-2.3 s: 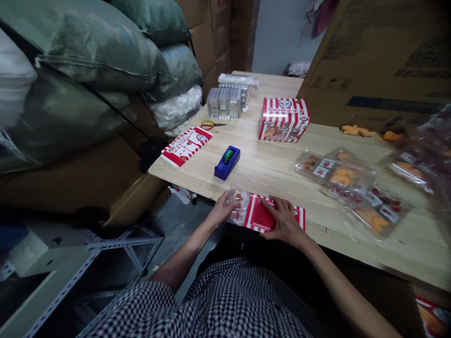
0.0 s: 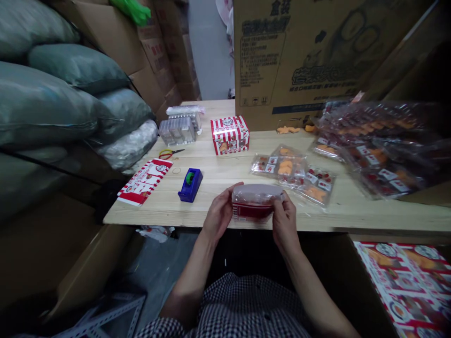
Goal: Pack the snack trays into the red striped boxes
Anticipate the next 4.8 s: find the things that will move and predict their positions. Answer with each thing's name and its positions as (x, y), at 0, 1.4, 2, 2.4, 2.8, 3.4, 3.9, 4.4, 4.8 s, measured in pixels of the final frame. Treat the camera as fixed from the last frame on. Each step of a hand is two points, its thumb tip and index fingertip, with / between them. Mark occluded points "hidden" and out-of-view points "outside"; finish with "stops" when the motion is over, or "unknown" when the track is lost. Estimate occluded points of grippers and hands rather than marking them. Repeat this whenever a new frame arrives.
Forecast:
red striped snack box: (255, 205) (258, 272) stops
left hand: (233, 192)/(243, 186) (243, 237)/(251, 232) (252, 236)/(258, 231) (253, 232)/(257, 230) (251, 235)/(257, 233) (248, 241)/(256, 237) (190, 193)/(180, 189) (183, 188)/(183, 192) (183, 202)/(184, 205)
right hand: (273, 195)/(270, 198) (276, 239)/(266, 233) (269, 237)/(265, 239) (266, 234)/(261, 232) (265, 237)/(258, 235) (270, 247)/(258, 237) (264, 238)/(258, 234) stops

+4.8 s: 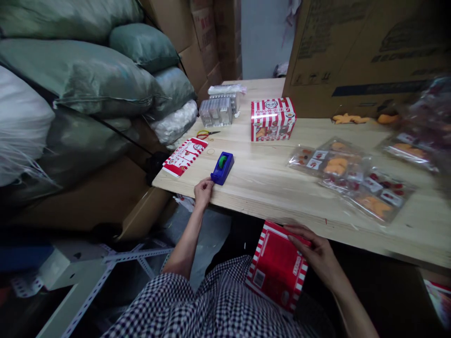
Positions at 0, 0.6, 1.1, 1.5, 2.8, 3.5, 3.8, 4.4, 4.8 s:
red striped snack box: (278, 266) (289, 232) (286, 247) (325, 245) hidden hidden hidden hidden hidden
red striped snack box: hidden hidden hidden hidden hidden (184, 154) (222, 157) (304, 232) (309, 232)
left hand: (213, 181)/(213, 184) (287, 225)/(268, 197) (285, 230)/(274, 207) (321, 272)/(350, 278) (256, 189)/(259, 177) (173, 159)/(177, 159) (198, 173)/(198, 167) (298, 243)/(286, 212) (301, 240)/(293, 213)
right hand: (292, 238)/(286, 231) (294, 239)/(299, 220) (302, 240)/(293, 227) (428, 298)/(375, 255) unknown

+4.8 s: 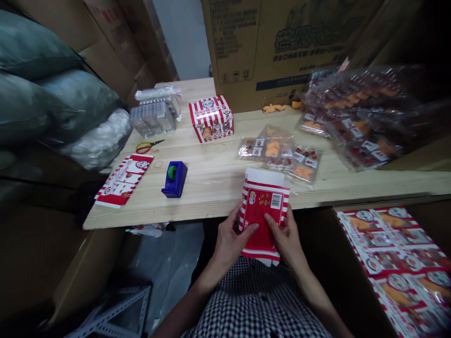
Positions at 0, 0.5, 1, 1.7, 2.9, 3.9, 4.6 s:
red striped snack box: (262, 216) (255, 225) (245, 241) (243, 246) (247, 252) (249, 251) (251, 258)
left hand: (257, 226)/(247, 204) (247, 222)/(248, 212) (230, 209)/(225, 195) (223, 215)/(225, 210) (234, 213)/(235, 210) (240, 213)/(246, 211) (239, 233)/(248, 218)
right hand: (267, 215)/(277, 198) (277, 217)/(272, 196) (260, 224)/(254, 212) (259, 216)/(255, 205) (256, 212)/(254, 209) (260, 213)/(253, 213) (265, 226)/(255, 218)

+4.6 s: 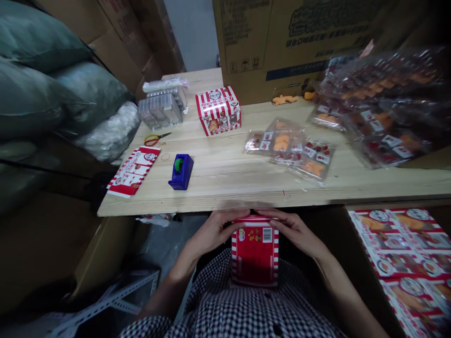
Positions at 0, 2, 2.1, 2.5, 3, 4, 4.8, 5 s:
red striped snack box: (255, 252) hidden (272, 182) (247, 186) (259, 192) (224, 179) (225, 180) (216, 184)
clear plastic snack tray: (285, 144) (285, 144) (285, 144) (285, 144) (285, 144) (283, 139) (236, 133) (165, 161)
left hand: (244, 227)/(253, 212) (164, 190)/(166, 194) (185, 191)/(189, 186) (251, 187)/(227, 161) (254, 188)/(230, 165) (229, 173)/(222, 157) (219, 151)/(221, 143) (145, 179)/(143, 174)

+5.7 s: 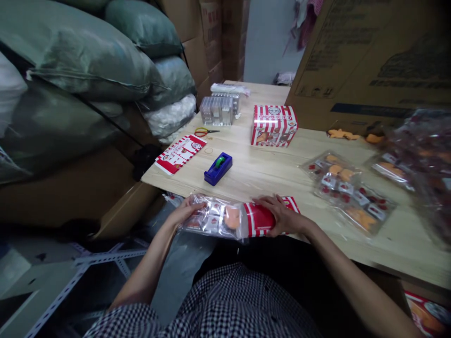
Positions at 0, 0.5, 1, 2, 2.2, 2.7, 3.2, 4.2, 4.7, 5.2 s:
red striped snack box: (268, 217) (269, 227) (281, 233) (322, 211) (318, 224) (333, 229) (338, 228) (287, 279) (290, 273) (296, 277)
clear plastic snack tray: (215, 217) (227, 218) (239, 214) (311, 202) (312, 210) (321, 220) (323, 212) hidden hidden hidden
left hand: (207, 205)/(206, 198) (227, 204)/(226, 199) (240, 189)/(246, 189) (291, 207)/(278, 174) (299, 213)/(301, 203) (299, 209)/(303, 195) (296, 198)/(302, 197) (270, 230)/(271, 224) (274, 233)/(280, 232) (283, 236)/(290, 230)
right hand: (270, 235)/(253, 202) (260, 242)/(252, 207) (262, 244)/(267, 208) (278, 217)/(345, 211) (317, 221)/(344, 207) (334, 220)/(336, 221) (355, 219)/(348, 214) (305, 247)/(302, 240) (303, 247)/(294, 239) (304, 246)/(296, 236)

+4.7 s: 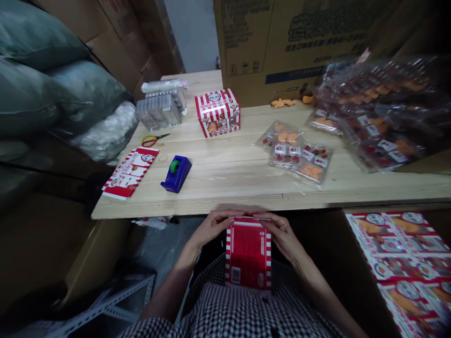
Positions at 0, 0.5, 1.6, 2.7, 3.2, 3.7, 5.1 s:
left hand: (237, 219)/(244, 214) (242, 220)/(250, 210) (239, 229)/(247, 220) (255, 219)/(252, 220) (252, 218)/(251, 220) (254, 217)/(251, 221) (240, 219)/(246, 219)
right hand: (263, 220)/(257, 217) (262, 221)/(255, 213) (267, 226)/(255, 219) (261, 217)/(262, 219) (265, 227)/(259, 217) (266, 220)/(261, 219) (268, 230)/(263, 225)

